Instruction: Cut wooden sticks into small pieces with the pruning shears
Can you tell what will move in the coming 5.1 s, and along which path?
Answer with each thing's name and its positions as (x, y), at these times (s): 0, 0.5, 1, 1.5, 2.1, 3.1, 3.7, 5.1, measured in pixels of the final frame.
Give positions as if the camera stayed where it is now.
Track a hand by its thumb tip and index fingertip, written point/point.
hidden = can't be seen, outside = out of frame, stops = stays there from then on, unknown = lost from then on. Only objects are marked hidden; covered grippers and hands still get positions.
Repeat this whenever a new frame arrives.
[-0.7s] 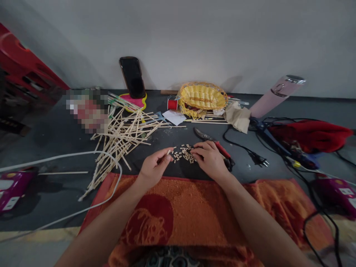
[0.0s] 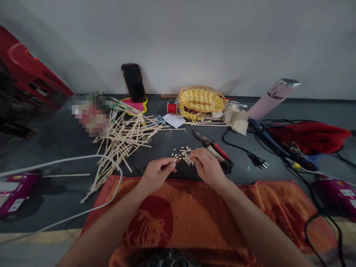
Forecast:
short wooden stick: (174, 162) (176, 168) (178, 171) (178, 171) (178, 169) (178, 171) (178, 173) (179, 169)
left hand: (175, 164)/(178, 162) (179, 168)/(179, 175) (180, 172)/(179, 181) (180, 171)/(179, 181) (181, 171)/(180, 181) (180, 172)/(180, 182) (181, 174)/(178, 184) (178, 172)/(178, 170)
right hand: (193, 158)/(188, 159) (185, 168)/(181, 167) (186, 170)/(182, 172) (187, 170)/(181, 170) (185, 169)/(182, 171) (183, 171)/(182, 173) (184, 172)/(183, 176) (183, 165)/(183, 171)

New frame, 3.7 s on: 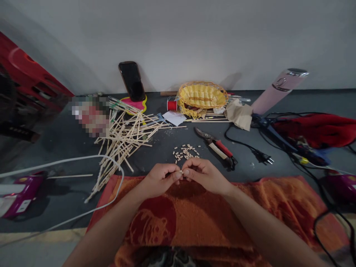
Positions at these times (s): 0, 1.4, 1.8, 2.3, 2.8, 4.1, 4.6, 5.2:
short wooden stick: (180, 172) (180, 167) stops
left hand: (182, 172)/(180, 183) (180, 170)/(180, 169) stops
right hand: (185, 170)/(185, 174) (185, 164)/(185, 169) (183, 168)/(182, 168) stops

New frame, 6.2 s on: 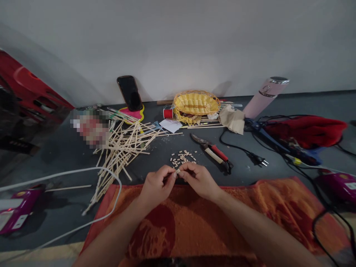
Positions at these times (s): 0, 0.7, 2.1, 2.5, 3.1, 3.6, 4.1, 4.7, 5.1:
pruning shears with red and white handles: (211, 151) (211, 151) (211, 151) (211, 151) (211, 151) (209, 149) (213, 140) (202, 145) (187, 160)
short wooden stick: (177, 172) (177, 172) (176, 172) (176, 172) (174, 170) (172, 168) (172, 169) (166, 161) (160, 157)
left hand: (174, 175)/(176, 174) (174, 175)/(176, 175) (174, 175)/(176, 175) (173, 174)/(175, 175) (172, 173)/(174, 173) (171, 172)/(173, 172) (172, 172)/(174, 172) (164, 164)/(168, 163) (160, 158)/(162, 158)
right hand: (180, 172)/(178, 175) (180, 172)/(178, 175) (180, 173)/(179, 176) (184, 170)/(181, 172) (207, 149)/(203, 148) (208, 154)/(211, 153) (206, 146)/(210, 143) (199, 161)/(198, 157) (198, 170)/(191, 168)

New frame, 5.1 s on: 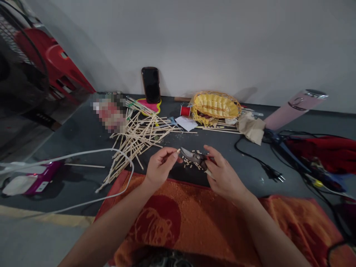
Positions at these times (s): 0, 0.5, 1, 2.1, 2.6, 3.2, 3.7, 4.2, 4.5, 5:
pruning shears with red and white handles: (202, 159) (201, 160) (201, 161) (199, 164) (200, 163) (201, 164) (204, 163) (203, 164) (202, 164) (203, 167)
short wooden stick: (177, 152) (178, 156) (177, 157) (177, 161) (179, 158) (181, 164) (184, 159) (182, 162) (182, 162) (180, 167)
left hand: (177, 153)/(179, 154) (182, 159)/(184, 160) (182, 159)/(184, 162) (184, 162)/(181, 168) (184, 160)/(183, 164) (184, 163)/(180, 169) (186, 162)/(182, 164) (184, 162)/(180, 168) (185, 162)/(179, 168) (181, 167)/(181, 173)
right hand: (211, 172)/(204, 169) (208, 172)/(201, 166) (208, 171)/(202, 158) (205, 170)/(197, 154) (206, 168)/(199, 154) (207, 169)/(199, 154) (209, 167)/(202, 153) (207, 169)/(200, 154) (208, 169)/(200, 155) (208, 171)/(198, 156)

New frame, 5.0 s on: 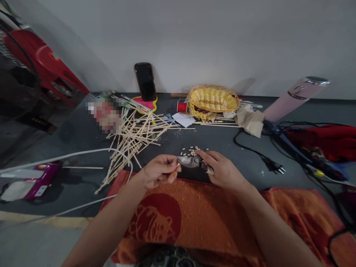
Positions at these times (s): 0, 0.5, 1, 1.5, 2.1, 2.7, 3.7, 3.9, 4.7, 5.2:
pruning shears with red and white handles: (201, 163) (201, 159) (200, 161) (201, 165) (201, 159) (203, 162) (203, 163) (206, 166) (227, 153) (227, 153)
short wooden stick: (177, 164) (179, 156) (177, 159) (177, 164) (177, 156) (177, 162) (178, 164) (171, 167) (189, 167) (189, 172)
left hand: (178, 164)/(179, 171) (181, 156)/(180, 162) (179, 159)/(176, 166) (178, 166)/(176, 174) (179, 155)/(179, 162) (179, 161)/(174, 167) (178, 163)/(176, 172) (169, 166)/(167, 177) (186, 168)/(189, 169) (186, 173)/(186, 176)
right hand: (207, 167)/(196, 152) (206, 164)/(199, 150) (206, 165)/(196, 151) (209, 168)/(194, 153) (208, 163)/(199, 150) (209, 165)/(198, 151) (210, 165)/(198, 152) (213, 163)/(202, 151) (203, 163)/(202, 170) (192, 172)/(193, 183)

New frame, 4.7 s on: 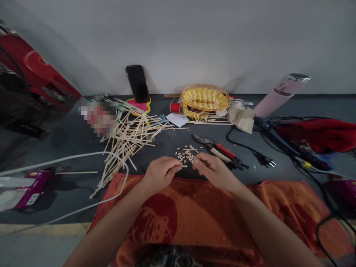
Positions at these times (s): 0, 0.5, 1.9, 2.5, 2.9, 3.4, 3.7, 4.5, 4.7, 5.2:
pruning shears with red and white handles: (218, 150) (218, 150) (216, 147) (207, 144) (193, 152) (190, 153) (190, 152) (191, 156) (191, 156) (191, 159)
short wooden stick: (182, 166) (183, 170) (175, 157) (171, 152) (166, 147) (167, 152) (166, 152) (167, 155) stops
left hand: (180, 167)/(183, 167) (180, 172)/(180, 175) (175, 161)/(177, 160) (171, 154)/(174, 153) (166, 149)/(168, 149) (170, 153)/(172, 156) (170, 153)/(172, 156) (172, 155)/(172, 162) stops
right hand: (195, 161)/(195, 168) (186, 171)/(187, 181) (215, 153)/(219, 154) (206, 155)/(208, 154) (205, 162)/(196, 155) (201, 163)/(194, 155) (201, 163)/(193, 155) (202, 163)/(193, 148) stops

